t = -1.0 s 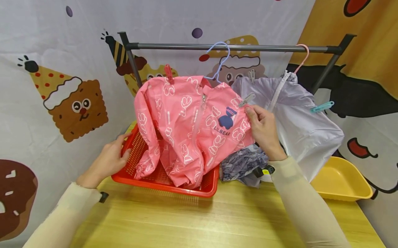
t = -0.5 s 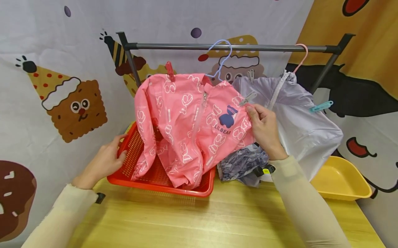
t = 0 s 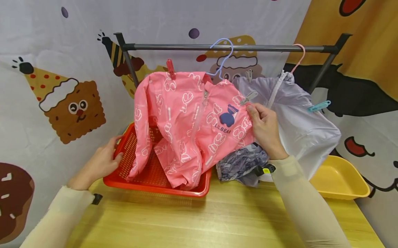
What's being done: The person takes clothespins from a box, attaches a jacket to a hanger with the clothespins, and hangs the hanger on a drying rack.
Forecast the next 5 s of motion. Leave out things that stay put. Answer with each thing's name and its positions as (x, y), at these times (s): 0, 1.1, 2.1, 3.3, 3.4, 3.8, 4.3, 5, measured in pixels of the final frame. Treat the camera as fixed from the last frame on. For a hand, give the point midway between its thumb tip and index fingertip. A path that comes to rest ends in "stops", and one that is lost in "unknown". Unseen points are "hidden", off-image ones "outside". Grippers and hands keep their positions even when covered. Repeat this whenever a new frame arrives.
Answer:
pink jacket pinned to a blue hanger: (193, 123) (198, 118) (202, 116) stops
red plastic basket: (156, 163) (146, 155) (135, 153) (127, 153) stops
left hand: (123, 146) (112, 144) (100, 142) (90, 142) (90, 142) (92, 142) (94, 139) (145, 137)
right hand: (247, 107) (253, 105) (258, 104) (262, 102) stops

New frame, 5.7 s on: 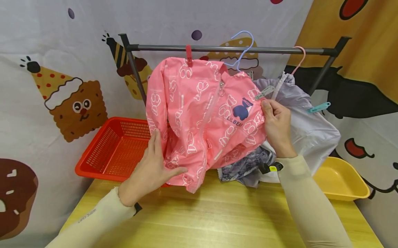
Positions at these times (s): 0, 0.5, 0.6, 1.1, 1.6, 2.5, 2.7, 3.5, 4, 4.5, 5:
pink jacket pinned to a blue hanger: (204, 116) (205, 116) (204, 116) (204, 116) (204, 116) (206, 115) (206, 114) (206, 114) (208, 107) (214, 102) (215, 103)
left hand: (173, 149) (180, 151) (180, 151) (178, 148) (175, 147) (173, 148) (175, 149) (175, 149) (174, 142) (176, 131) (181, 122)

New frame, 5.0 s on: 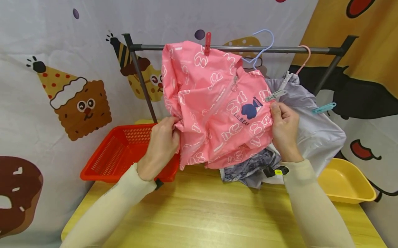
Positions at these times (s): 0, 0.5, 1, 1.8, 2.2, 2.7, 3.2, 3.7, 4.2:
pink jacket pinned to a blue hanger: (217, 105) (219, 106) (223, 105) (228, 106) (228, 107) (227, 110) (228, 113) (228, 115) (227, 117)
left hand: (182, 124) (190, 119) (202, 116) (215, 122) (210, 127) (204, 140) (201, 148) (203, 146) (189, 126)
right hand: (271, 103) (272, 103) (276, 103) (282, 102) (281, 101) (282, 102) stops

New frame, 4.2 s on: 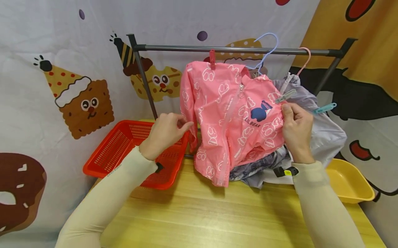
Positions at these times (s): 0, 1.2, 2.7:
left hand: (192, 125) (149, 94) (150, 94)

